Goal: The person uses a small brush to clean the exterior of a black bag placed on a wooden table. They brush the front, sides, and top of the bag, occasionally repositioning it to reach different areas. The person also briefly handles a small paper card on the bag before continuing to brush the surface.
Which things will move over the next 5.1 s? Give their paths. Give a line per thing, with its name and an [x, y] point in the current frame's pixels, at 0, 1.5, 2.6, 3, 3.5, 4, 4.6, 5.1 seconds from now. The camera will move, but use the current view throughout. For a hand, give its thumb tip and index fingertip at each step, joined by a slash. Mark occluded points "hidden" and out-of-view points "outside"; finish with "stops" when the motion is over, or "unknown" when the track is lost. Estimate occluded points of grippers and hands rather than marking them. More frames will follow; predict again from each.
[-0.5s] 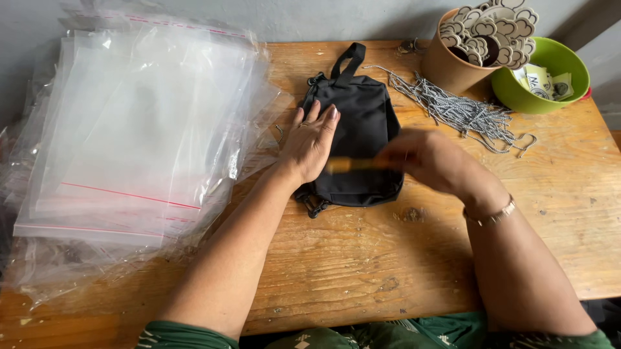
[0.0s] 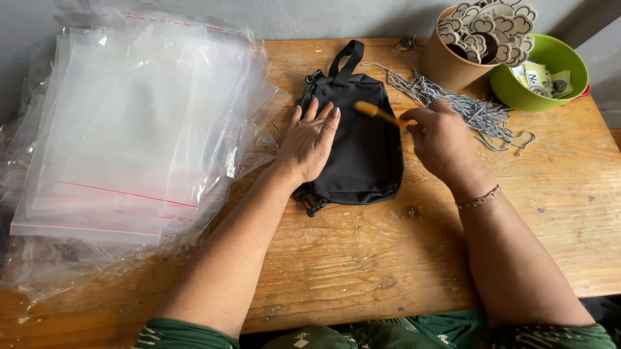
small black bag: [351, 140] [348, 140] [349, 133] [349, 132] [350, 131] [351, 131] [350, 139] [345, 155]
orange toothbrush: [390, 118] [360, 169] [384, 172] [379, 163] [406, 165] [403, 170] [411, 138] [414, 121]
left hand: [338, 113]/[338, 114] [333, 110]/[336, 116] [333, 129]/[331, 110] [335, 129]/[331, 110] [333, 128]/[331, 110] [333, 127]/[333, 108] [328, 137]/[333, 118] [313, 143]/[342, 135]
right hand: [408, 128]/[401, 120] [367, 171]/[356, 163] [411, 170]/[395, 164] [402, 157]/[386, 153] [433, 165]/[421, 161] [428, 166]/[414, 166] [438, 136]/[423, 132] [436, 127]/[428, 119]

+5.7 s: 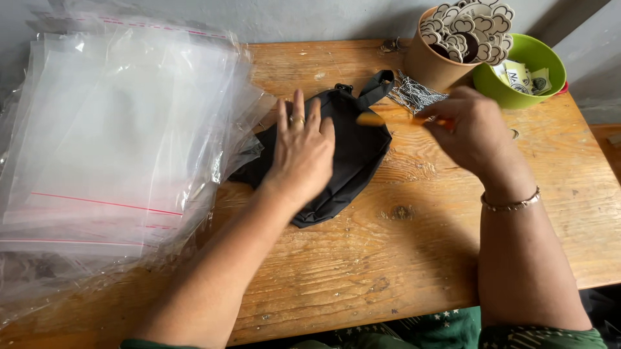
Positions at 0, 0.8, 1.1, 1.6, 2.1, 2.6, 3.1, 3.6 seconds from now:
small black bag: [322, 157] [344, 164] stops
orange toothbrush: [400, 120] [340, 139] [340, 133] [316, 129] [377, 109] [336, 161] [330, 125] [343, 117]
left hand: [321, 144]/[324, 126] [384, 193]/[378, 160] [385, 195]/[381, 159] [389, 189]/[377, 174] [383, 191]/[382, 156] [388, 191]/[382, 162] [389, 190]/[383, 158] [385, 191]/[381, 155]
right hand: [426, 123]/[416, 116] [360, 143]/[353, 136] [367, 138]/[355, 131] [340, 133]/[328, 129] [396, 114]/[391, 104] [352, 158]/[342, 154] [354, 126]/[343, 119] [364, 122]/[359, 115]

